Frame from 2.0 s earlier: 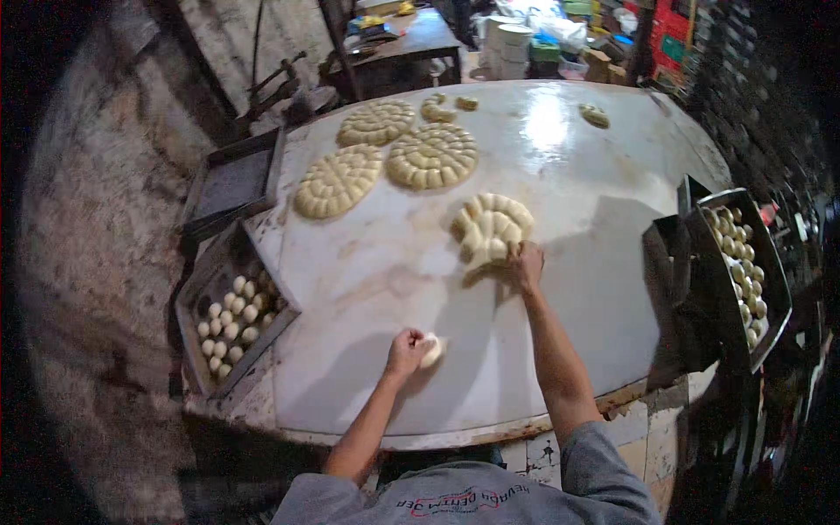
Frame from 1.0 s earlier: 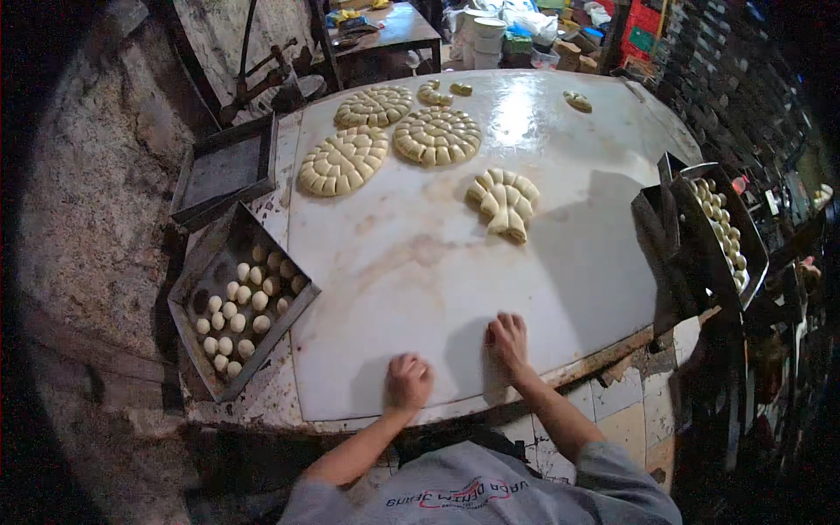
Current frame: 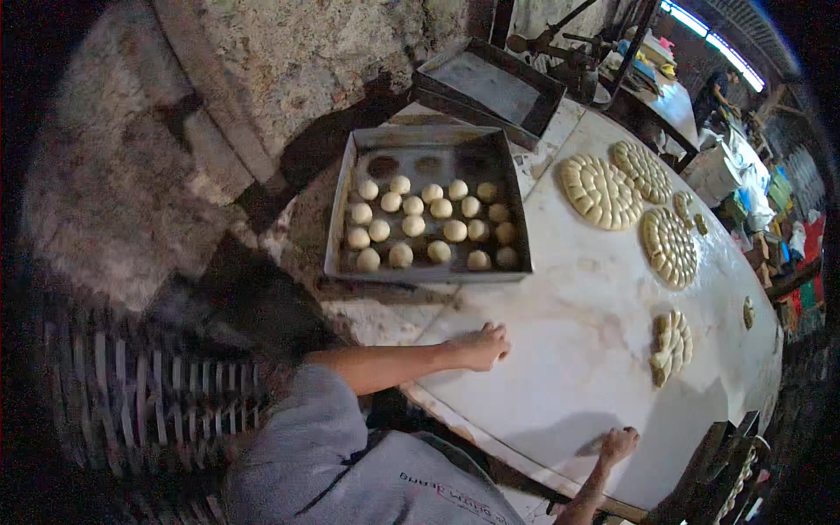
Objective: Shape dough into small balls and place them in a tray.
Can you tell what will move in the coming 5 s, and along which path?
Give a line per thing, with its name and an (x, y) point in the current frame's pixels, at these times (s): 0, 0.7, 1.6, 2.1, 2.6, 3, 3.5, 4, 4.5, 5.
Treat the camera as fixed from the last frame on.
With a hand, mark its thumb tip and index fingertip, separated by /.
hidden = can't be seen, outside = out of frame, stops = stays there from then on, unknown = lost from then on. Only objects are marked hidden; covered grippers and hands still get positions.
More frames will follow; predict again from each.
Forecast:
small dough ball: (496, 346) (361, 165) stops
small dough ball: (622, 440) (441, 108) hidden hidden hidden hidden hidden (386, 171) stops
small dough ball: hidden hidden hidden (641, 326) (547, 387) (534, 366) (502, 364) (511, 387) (422, 174) (418, 174)
small dough ball: hidden hidden hidden hidden (553, 401) (615, 451) (628, 456) (622, 435) (542, 291) (444, 171)
left hand: (487, 353)/(494, 340) (305, 191)/(330, 172) (614, 371)/(610, 369) (643, 325)/(636, 316) (555, 380)/(561, 366) (553, 376)/(553, 361) (512, 362)/(511, 360) (514, 395)/(522, 385) (429, 176)/(424, 159) (445, 379)/(462, 372)
right hand: (615, 433)/(626, 430) (410, 95)/(428, 80) (646, 440)/(644, 444) (644, 433)/(643, 434) (561, 397)/(560, 394) (610, 433)/(620, 432) (623, 447)/(624, 446) (615, 425)/(622, 420) (554, 300)/(555, 284) (521, 211)/(535, 206)

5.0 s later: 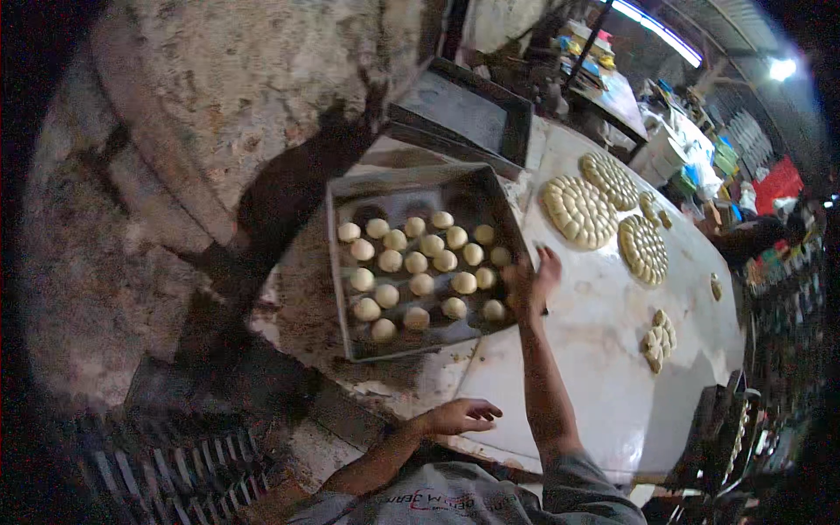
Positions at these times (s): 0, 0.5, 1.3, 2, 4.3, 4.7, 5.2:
small dough ball: hidden hidden (586, 403) (548, 382) hidden hidden hidden
small dough ball: hidden hidden hidden hidden hidden (641, 348) (550, 417)
left hand: (490, 428)/(499, 415) (612, 376)/(602, 370) (595, 396)/(589, 391) (564, 385)/(560, 377) (554, 416)/(554, 408) (645, 360)/(640, 354) (550, 421)/(543, 414)
right hand: (527, 256)/(538, 247) (652, 426)/(650, 429) (617, 388)/(614, 386) (633, 425)/(646, 422) (636, 429)/(638, 428) (635, 426)/(635, 424) (629, 360)/(631, 361)

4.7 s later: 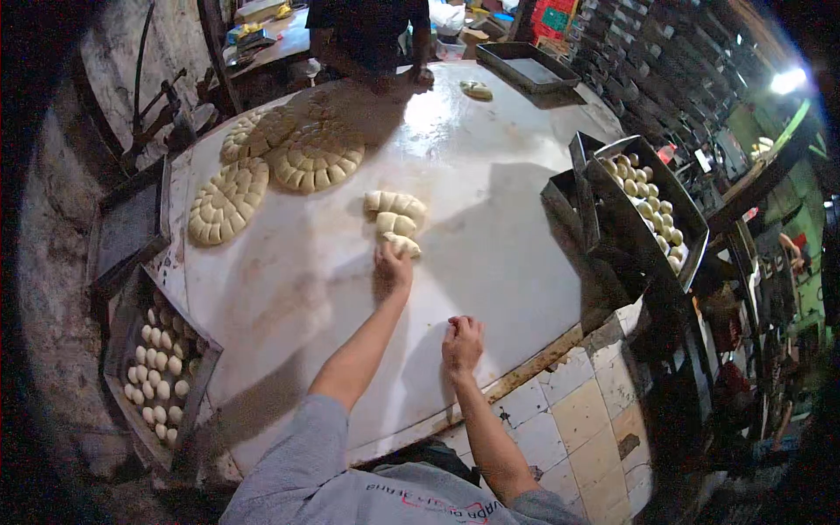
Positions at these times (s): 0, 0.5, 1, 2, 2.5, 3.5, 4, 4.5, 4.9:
small dough ball: (392, 249) (337, 401) (314, 364) (264, 391) (127, 347) (124, 363) stops
small dough ball: hidden (398, 276) (417, 320) (466, 311) (389, 385) (138, 351) stops
small dough ball: hidden hidden hidden hidden hidden hidden (390, 223) (376, 360) (298, 414)
small dough ball: hidden hidden hidden hidden hidden hidden hidden (410, 277) (418, 328)
left hand: (410, 254)/(401, 252) (339, 404)/(336, 399) (320, 360)/(315, 360) (269, 387)/(267, 387) (127, 353)/(124, 347) (327, 433)/(323, 424) (394, 217)/(379, 217) (374, 369)/(361, 364) (313, 415)/(287, 406)
right hand: (460, 326)/(461, 323) (381, 276)/(390, 271) (402, 319)/(412, 310) (459, 303)/(463, 297) (394, 370)/(397, 356) (443, 331)/(450, 334) (456, 314)/(459, 316) (399, 274)/(404, 263) (408, 333)/(417, 322)

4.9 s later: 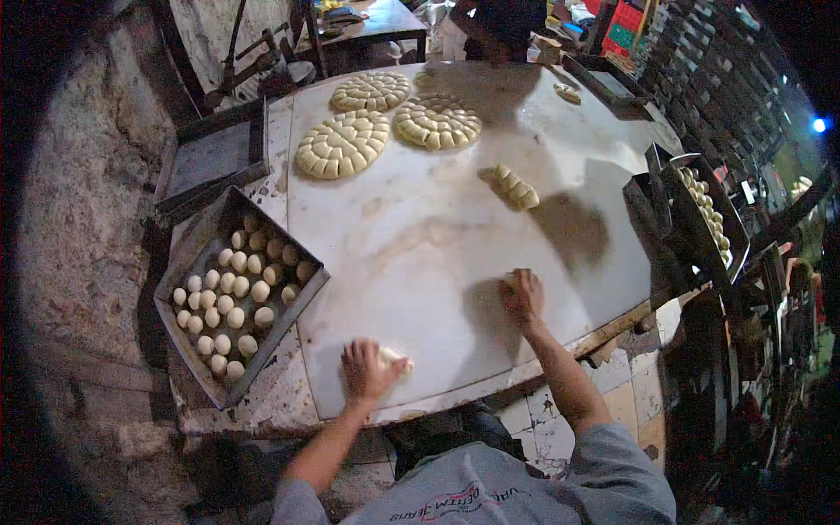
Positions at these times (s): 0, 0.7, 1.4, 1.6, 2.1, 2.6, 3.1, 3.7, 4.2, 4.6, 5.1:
segmented dough slab: (516, 186) (516, 186) (516, 186) (516, 186) (516, 186) (516, 186) (516, 186) (525, 206) (506, 198) stops
small dough ball: (387, 358) (361, 341) (374, 349) (358, 370) (209, 258) (202, 265) stops
small dough ball: (513, 283) (558, 270) (551, 278) (544, 288) (215, 266) (211, 249) stops
small dough ball: hidden hidden hidden hidden hidden hidden hidden (486, 261) (399, 340) (387, 344) (407, 362)
small dough ball: hidden hidden hidden hidden hidden hidden hidden hidden (421, 341) (538, 318) (536, 318)
left hand: (402, 361)/(376, 350) (369, 330)/(367, 332) (379, 340)/(374, 332) (350, 365)/(352, 353) (209, 275)/(196, 261) (351, 393)/(354, 388) (475, 208)/(468, 207) (465, 272)/(458, 260) (408, 335)/(407, 333) (406, 350)/(389, 337) (411, 359)/(405, 359)
right hand: (504, 287)/(513, 278) (543, 267)/(548, 264) (542, 275)/(548, 265) (536, 288)/(540, 278) (228, 265)/(235, 234) (373, 247)/(375, 246) (545, 266)/(545, 272) (498, 218)/(500, 208) (431, 336)/(426, 329) (532, 317)/(539, 304) (523, 325)/(523, 309)

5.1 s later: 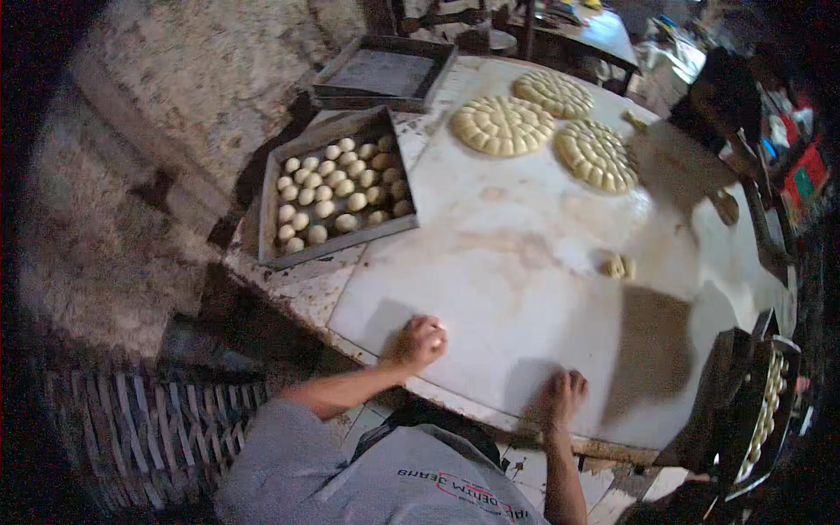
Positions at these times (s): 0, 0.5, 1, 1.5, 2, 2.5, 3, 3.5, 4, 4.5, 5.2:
segmented dough slab: (619, 266) (619, 266) (619, 266) (619, 266) (619, 266) (638, 285) (594, 361) (551, 365) hidden hidden hidden
small dough ball: (432, 336) (423, 323) (317, 138) (317, 148) stops
small dough ball: (566, 388) (595, 386) (538, 324) (393, 106) hidden hidden hidden hidden hidden hidden hidden
small dough ball: hidden hidden hidden hidden hidden hidden hidden hidden (426, 324) (448, 294) (424, 280)
small dough ball: hidden hidden hidden hidden hidden hidden hidden hidden (573, 373) (607, 358) (613, 354)
left hand: (441, 338)/(437, 334) (428, 327)/(430, 317) (329, 145)/(328, 136) (250, 245)/(280, 234) (447, 365)/(459, 358) (628, 297)/(624, 288) (450, 340)/(456, 337) (521, 364)/(529, 352) (434, 317)/(424, 307) (463, 293)/(460, 292) (432, 281)/(430, 278)
right hand: (551, 385)/(563, 373) (592, 376)/(598, 372) (541, 325)/(551, 315) (414, 98)/(425, 89) (608, 384)/(608, 385) (622, 359)/(622, 361) (618, 344)/(610, 346) (601, 351)/(595, 362) (582, 350)/(589, 358) (601, 350)/(609, 350) (610, 347)/(614, 346)

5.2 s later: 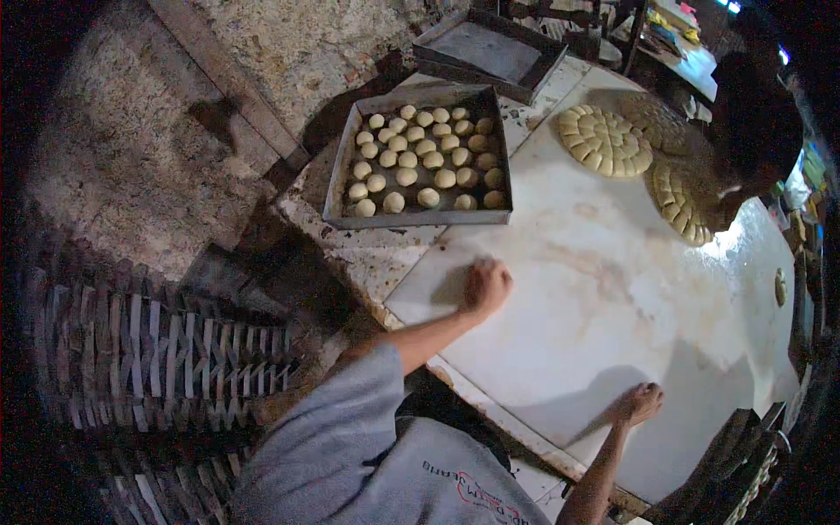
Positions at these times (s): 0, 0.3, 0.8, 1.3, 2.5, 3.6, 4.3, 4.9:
small dough ball: (492, 280) (462, 327) (473, 321) (503, 293) (485, 297) (411, 220) hidden hidden
small dough ball: (643, 399) (644, 426) (566, 427) (583, 377) (570, 362) (480, 82) hidden hidden
left hand: (500, 283)/(498, 279) (456, 333)/(470, 326) (486, 341)/(489, 320) (521, 296)/(525, 284) (493, 304)/(498, 294) (435, 233)/(436, 229) outside outside
right hand: (642, 392)/(646, 392) (650, 414)/(654, 414) (586, 411)/(601, 421) (587, 363)/(601, 372) (571, 353)/(578, 352) (464, 93)/(503, 71) outside outside

